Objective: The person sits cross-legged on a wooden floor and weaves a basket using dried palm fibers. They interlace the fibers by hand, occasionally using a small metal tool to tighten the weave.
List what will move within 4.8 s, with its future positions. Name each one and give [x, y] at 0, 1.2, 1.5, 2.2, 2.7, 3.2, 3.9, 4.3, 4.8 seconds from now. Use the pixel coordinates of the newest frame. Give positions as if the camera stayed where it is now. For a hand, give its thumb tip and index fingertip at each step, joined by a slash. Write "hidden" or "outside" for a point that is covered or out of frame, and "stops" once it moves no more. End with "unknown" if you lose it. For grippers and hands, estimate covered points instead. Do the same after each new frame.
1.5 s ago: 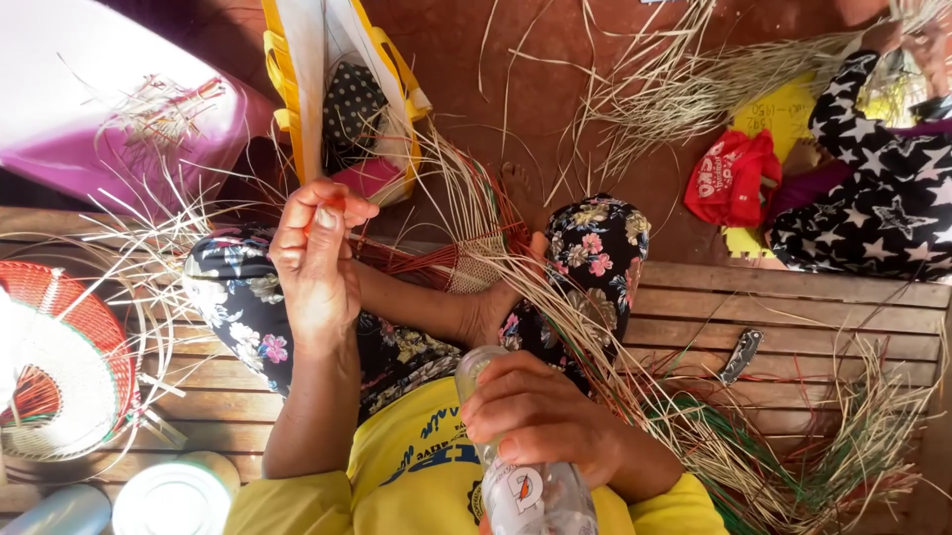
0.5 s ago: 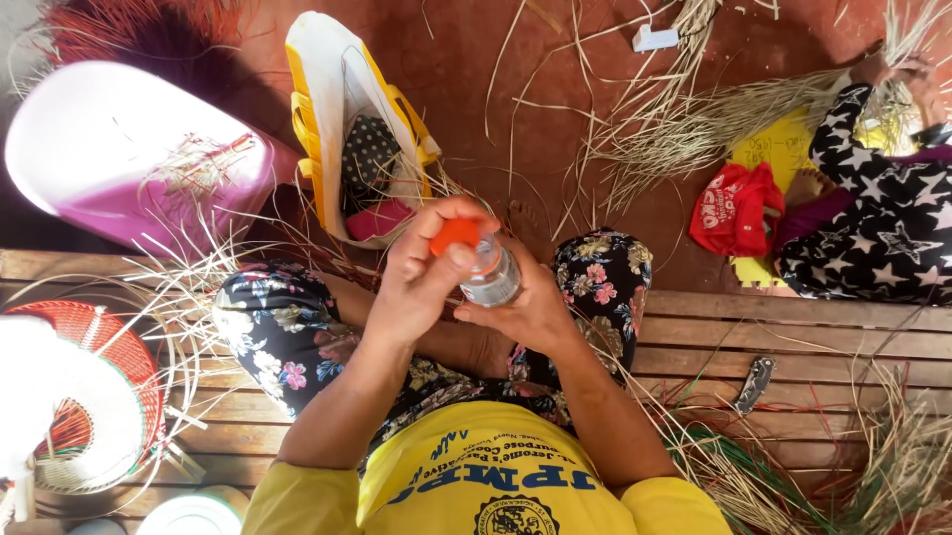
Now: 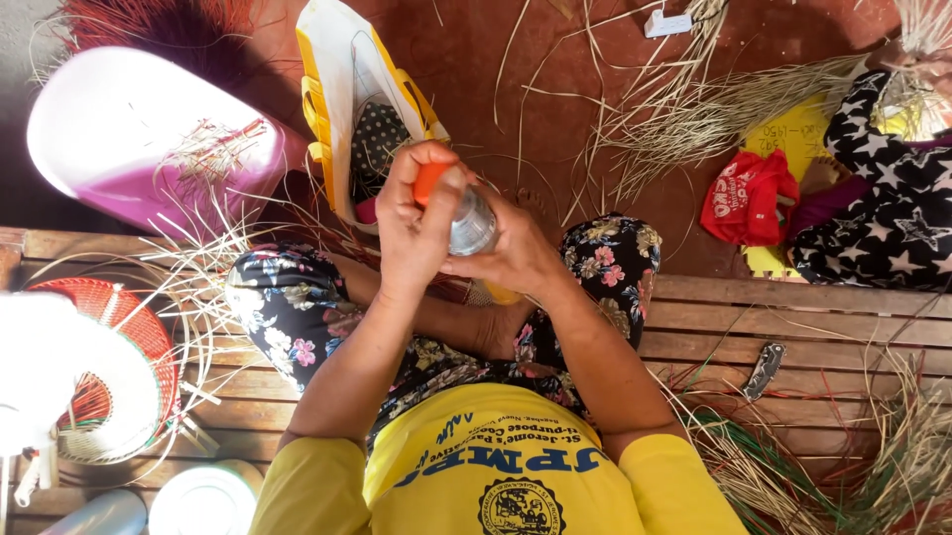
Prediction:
clear plastic bottle: [470, 226] [377, 154] [372, 176] [408, 187] stops
orange bottle cap: [434, 181] [314, 133] [354, 176] [411, 208] stops
left hand: [460, 174]/[458, 156] [330, 142]/[313, 116] [367, 182]/[344, 167] [462, 271]/[453, 261] [470, 266]/[466, 268] [454, 266]/[456, 261] [467, 265]/[460, 264] [469, 266]/[463, 259] [469, 265]/[462, 268]
right hand: [437, 274]/[447, 200] [425, 203]/[453, 119] [558, 229]/[562, 213] [489, 287]/[472, 272] [488, 272]/[474, 265] [492, 99]/[484, 102] [509, 265]/[516, 249] [481, 267]/[490, 248] [476, 273]/[492, 268]

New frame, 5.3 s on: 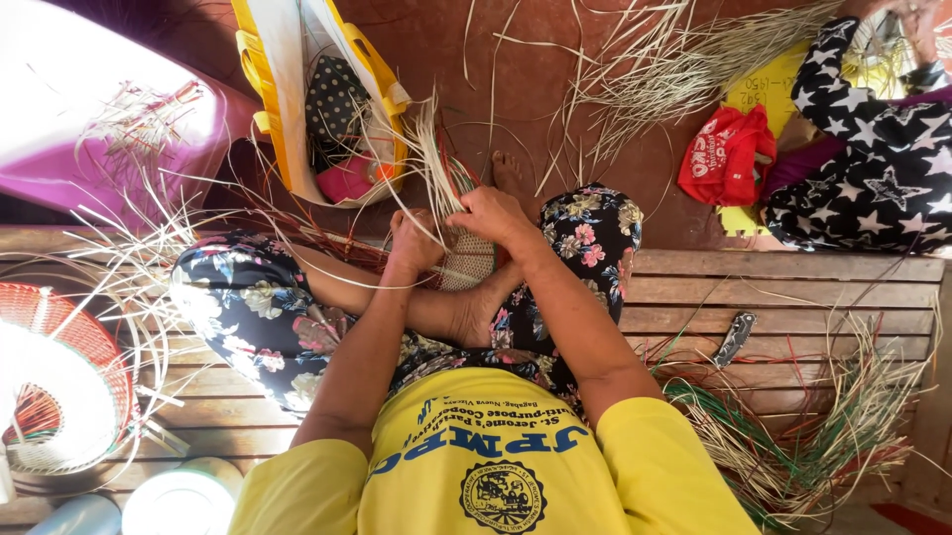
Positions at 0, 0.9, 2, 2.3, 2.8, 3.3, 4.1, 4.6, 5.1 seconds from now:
right hand: [447, 219]/[475, 222] [453, 233]/[473, 232] [456, 227]/[474, 221] [460, 237]/[480, 234] [455, 222]/[470, 220] [469, 246]/[485, 238] [473, 247]/[489, 241] [474, 236]/[490, 233] [471, 225]/[483, 224]

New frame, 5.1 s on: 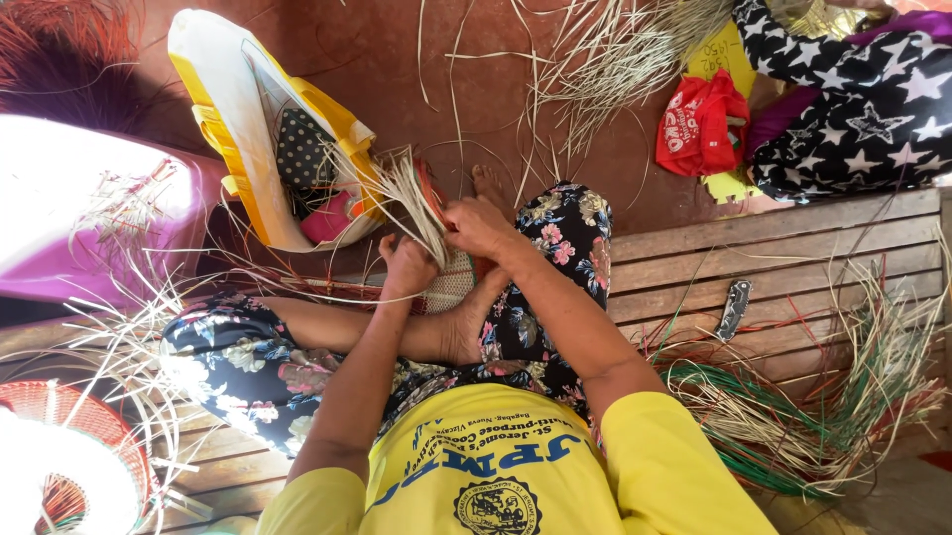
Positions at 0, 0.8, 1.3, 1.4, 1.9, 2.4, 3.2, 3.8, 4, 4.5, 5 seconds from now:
right hand: [443, 240]/[455, 237] [451, 253]/[467, 244] [449, 246]/[464, 240] [454, 258]/[467, 248] [436, 235]/[448, 228] [453, 251]/[464, 240] [455, 251]/[469, 245] [457, 243]/[465, 238] stops

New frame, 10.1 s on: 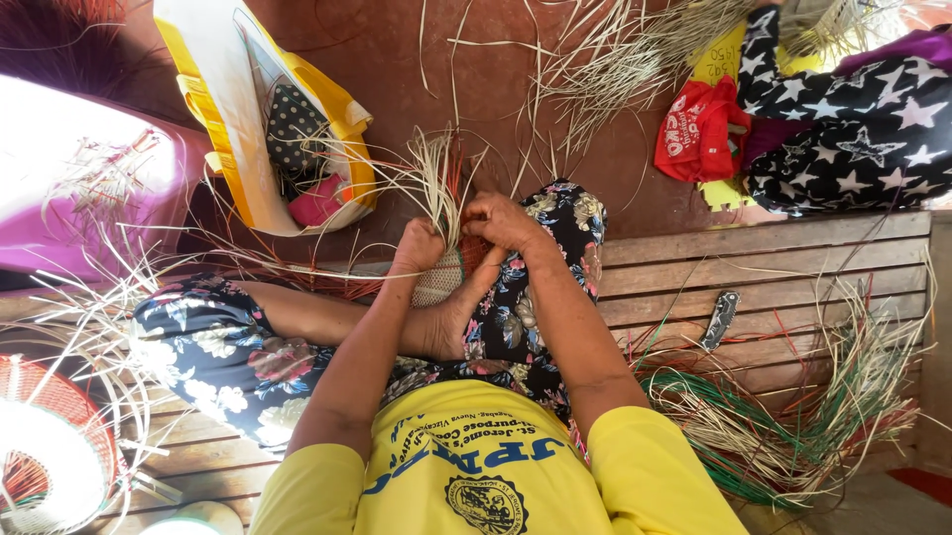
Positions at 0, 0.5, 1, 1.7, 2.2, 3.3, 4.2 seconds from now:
left hand: [448, 239]/[437, 240] [462, 231]/[441, 240] [453, 228]/[443, 238] [461, 234]/[446, 240] [457, 224]/[452, 232] [463, 188]/[459, 175] [395, 155]/[397, 141]
right hand: [463, 234]/[469, 228] [459, 227]/[465, 222] [463, 233]/[471, 228] [455, 224]/[459, 218] [466, 237]/[468, 232] [410, 266]/[468, 175] [410, 332]/[418, 311]

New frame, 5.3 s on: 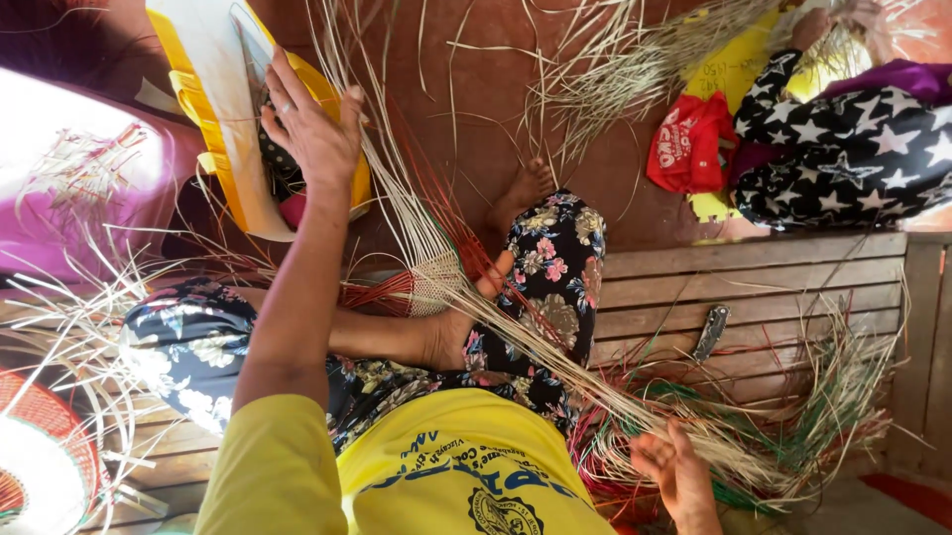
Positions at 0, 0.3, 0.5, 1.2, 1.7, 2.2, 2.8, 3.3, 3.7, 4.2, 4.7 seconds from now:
partly woven palm fiber basket: [437, 282] [434, 271] [423, 271] [422, 270] [423, 269] [421, 275] [415, 268] [414, 265] [430, 268] stops
left hand: [356, 89]/[278, 57] [494, 254]/[492, 224] [497, 295]/[496, 247] [401, 254]/[386, 252] [400, 258]/[387, 253] [390, 250]/[371, 225] [463, 274]/[470, 254] [462, 267]/[471, 247] [452, 225]/[447, 219] [450, 226]/[444, 224] [438, 213]/[431, 221]
right hand: [668, 424]/[647, 427] [608, 467]/[593, 467] [523, 251]/[516, 244] [443, 234]/[436, 203] [452, 226]/[452, 218] [443, 226]/[437, 211] [456, 197]/[457, 187] [610, 115]/[619, 122] [439, 212]/[448, 224] [438, 225]/[443, 228] [444, 207]/[449, 220]

